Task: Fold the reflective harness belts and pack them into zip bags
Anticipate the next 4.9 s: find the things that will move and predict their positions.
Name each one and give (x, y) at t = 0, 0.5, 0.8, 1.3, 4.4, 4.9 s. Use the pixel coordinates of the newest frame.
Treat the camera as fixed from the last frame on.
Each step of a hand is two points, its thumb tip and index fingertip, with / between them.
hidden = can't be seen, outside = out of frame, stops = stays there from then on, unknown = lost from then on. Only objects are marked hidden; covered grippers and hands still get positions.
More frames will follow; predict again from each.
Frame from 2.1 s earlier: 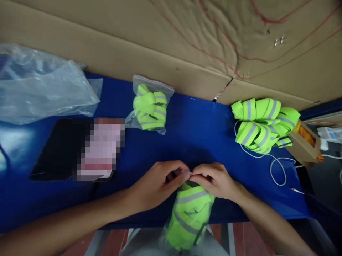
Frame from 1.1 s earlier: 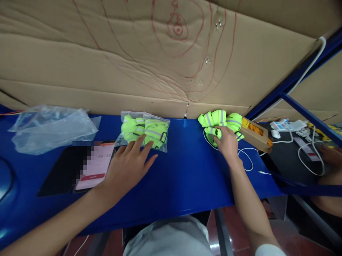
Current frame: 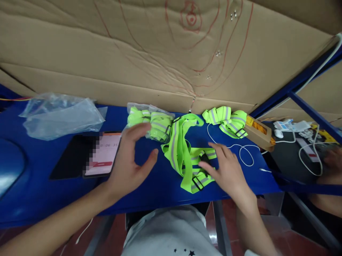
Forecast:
neon reflective harness belt: (187, 155) (222, 162) (226, 169) (195, 162) (187, 163) (183, 165)
left hand: (158, 149)/(154, 127) (229, 154)/(241, 146) (223, 149)/(249, 135) (196, 136)/(202, 130) (67, 115)/(31, 100) (59, 94)/(68, 92)
right hand: (198, 160)/(206, 142) (239, 162)/(233, 150) (243, 149)/(239, 138) (202, 142)/(204, 140) unknown

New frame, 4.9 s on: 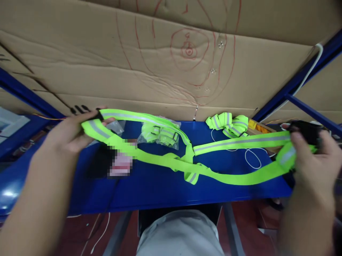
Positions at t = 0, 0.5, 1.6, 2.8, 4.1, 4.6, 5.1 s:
neon reflective harness belt: (188, 162) hidden (195, 178) (195, 158) (188, 145) (201, 148) (203, 152)

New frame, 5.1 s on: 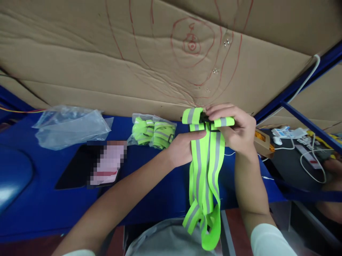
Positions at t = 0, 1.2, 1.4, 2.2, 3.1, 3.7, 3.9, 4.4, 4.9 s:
neon reflective harness belt: (206, 164) (200, 148) (194, 148) (192, 140) (191, 136) (198, 138) (199, 139) (190, 126) (196, 120)
left hand: (208, 130)/(218, 130) (206, 136)/(222, 140) (203, 122)/(216, 132) (203, 129)/(210, 128) (191, 131)/(196, 105) (190, 117)/(205, 121) (188, 108)/(198, 108) (195, 129)/(186, 102) unknown
right hand: (217, 122)/(208, 122) (210, 118)/(207, 108) (203, 132)/(195, 118) (200, 125)/(198, 110) (189, 128)/(188, 111) (203, 125)/(203, 107) (198, 130)/(190, 121) (192, 132)/(194, 100) (196, 121)/(201, 100)

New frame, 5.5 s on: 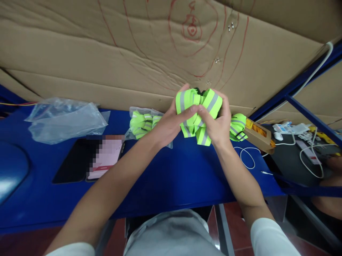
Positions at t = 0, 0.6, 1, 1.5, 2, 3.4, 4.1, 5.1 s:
neon reflective harness belt: (198, 112) (173, 99) (198, 119) (198, 107) (195, 111) (202, 140) (191, 160) (190, 164)
clear zip bag: (66, 122) (66, 122) (66, 122) (66, 122) (66, 122) (81, 105) (148, 168) (153, 166)
left hand: (199, 105)/(196, 89) (190, 101)/(184, 90) (198, 126)/(211, 105) (200, 109)/(191, 87) (203, 115)/(196, 98) (97, 117)/(77, 91) (184, 174)/(178, 146) (183, 174)/(181, 144)
right hand: (198, 109)/(207, 89) (189, 108)/(181, 105) (218, 96)/(197, 107) (204, 109)/(203, 107) (201, 113)/(198, 118) (199, 140)/(200, 135) (194, 163)/(184, 153) (194, 166)/(183, 159)

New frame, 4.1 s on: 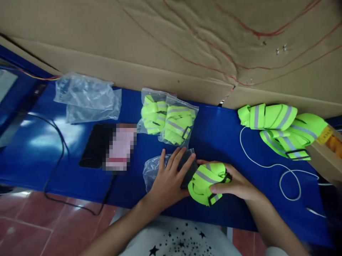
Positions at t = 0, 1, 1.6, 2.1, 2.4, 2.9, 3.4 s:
neon reflective harness belt: (208, 182) (205, 187) (216, 166) (214, 172) (215, 178) (207, 193) (210, 178)
clear zip bag: (158, 171) (164, 167) (167, 165) (168, 180) (168, 188) (188, 193) (194, 182)
left hand: (197, 187)/(195, 154) (196, 186)/(198, 158) (206, 185)/(202, 153) (217, 195)/(201, 148) (214, 202)/(205, 153) (199, 191)/(203, 178) (211, 196)/(203, 171)
right hand: (212, 191)/(201, 165) (210, 197)/(198, 172) (220, 163)/(215, 155) (210, 181)/(209, 159) (210, 187)/(209, 168) (206, 204)/(203, 180) (210, 181)/(210, 171)

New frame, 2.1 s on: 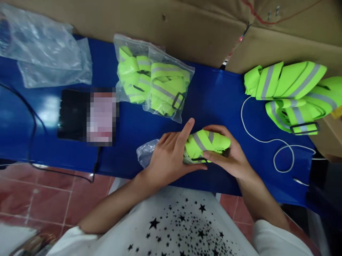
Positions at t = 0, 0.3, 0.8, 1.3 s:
neon reflective harness belt: (206, 146) (206, 151) (197, 166) (201, 152)
clear zip bag: (151, 153) (148, 159) (177, 165) (184, 155)
left hand: (207, 168)/(192, 118) (204, 175)/(196, 122) (189, 164)/(194, 152) (201, 169)/(195, 145)
right hand: (201, 154)/(202, 132) (200, 161)/(200, 141) (195, 176)/(192, 153) (201, 155)/(202, 144)

